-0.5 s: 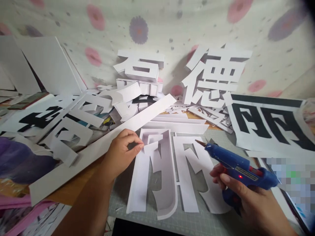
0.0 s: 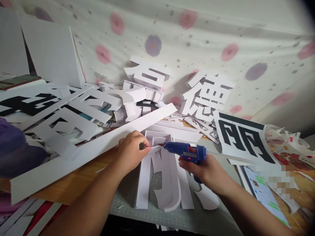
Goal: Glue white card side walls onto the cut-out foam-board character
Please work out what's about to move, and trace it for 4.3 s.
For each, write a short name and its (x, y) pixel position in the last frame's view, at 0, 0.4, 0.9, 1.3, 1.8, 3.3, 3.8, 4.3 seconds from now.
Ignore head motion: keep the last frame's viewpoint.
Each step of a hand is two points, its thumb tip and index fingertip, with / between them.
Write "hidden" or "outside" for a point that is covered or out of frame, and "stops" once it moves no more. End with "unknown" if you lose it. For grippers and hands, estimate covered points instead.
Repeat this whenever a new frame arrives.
blue hot glue gun: (201, 159) (178, 151) (177, 151) (178, 152) (191, 156) hidden hidden (226, 171)

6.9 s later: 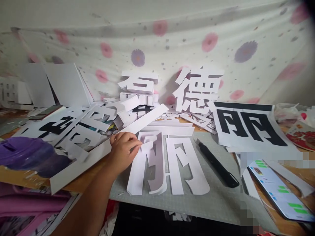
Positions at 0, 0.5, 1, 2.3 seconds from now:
long white card strip: (109, 146) (109, 146) (109, 146) (116, 138)
left hand: (137, 143)/(141, 146) (127, 145)/(131, 142) (137, 143)/(138, 145) (113, 147)/(113, 134)

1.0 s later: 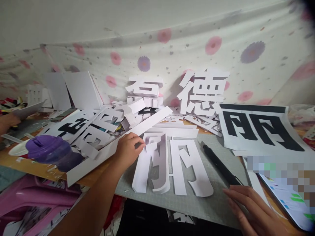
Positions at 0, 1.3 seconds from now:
left hand: (142, 143)/(143, 145) (121, 146)/(121, 135)
right hand: (233, 207)/(225, 196) (231, 201)/(225, 194)

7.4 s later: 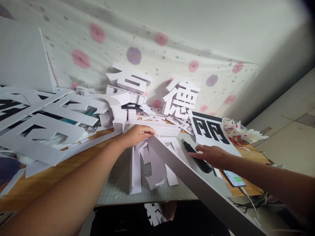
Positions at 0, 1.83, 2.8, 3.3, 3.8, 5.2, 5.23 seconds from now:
long white card strip: (199, 186) (197, 178) (184, 187) (130, 178) (40, 163) (113, 142) (113, 142)
black utility knife: (197, 157) (155, 119) (198, 153) (197, 166) (194, 214) (87, 221) (87, 220)
left hand: (152, 135)/(155, 136) (152, 136)/(152, 140) (164, 140)/(155, 141) unknown
right hand: (205, 155)/(189, 155) (146, 131)/(150, 128) (197, 150)/(192, 154) unknown

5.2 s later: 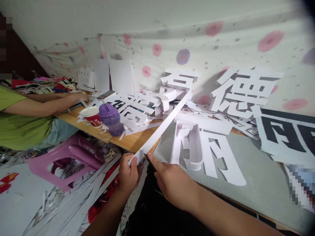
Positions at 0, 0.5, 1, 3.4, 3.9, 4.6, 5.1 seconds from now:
long white card strip: (161, 128) (162, 129) (165, 128) (159, 122) (163, 117) stops
black utility knife: (149, 158) hidden hidden hidden hidden hidden (280, 184)
small white card piece: hidden hidden hidden (129, 154) (145, 149) (174, 139) (191, 133)
left hand: (134, 158)/(135, 157) (135, 158)/(136, 157) (135, 158)/(135, 157) (131, 145)/(129, 147) unknown

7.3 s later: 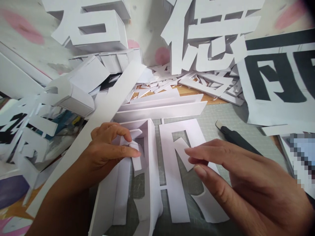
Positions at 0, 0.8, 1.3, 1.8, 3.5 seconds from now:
right hand: (199, 168)/(192, 163) (194, 168)/(184, 163) (195, 166)/(181, 163) (196, 168)/(180, 167) unknown

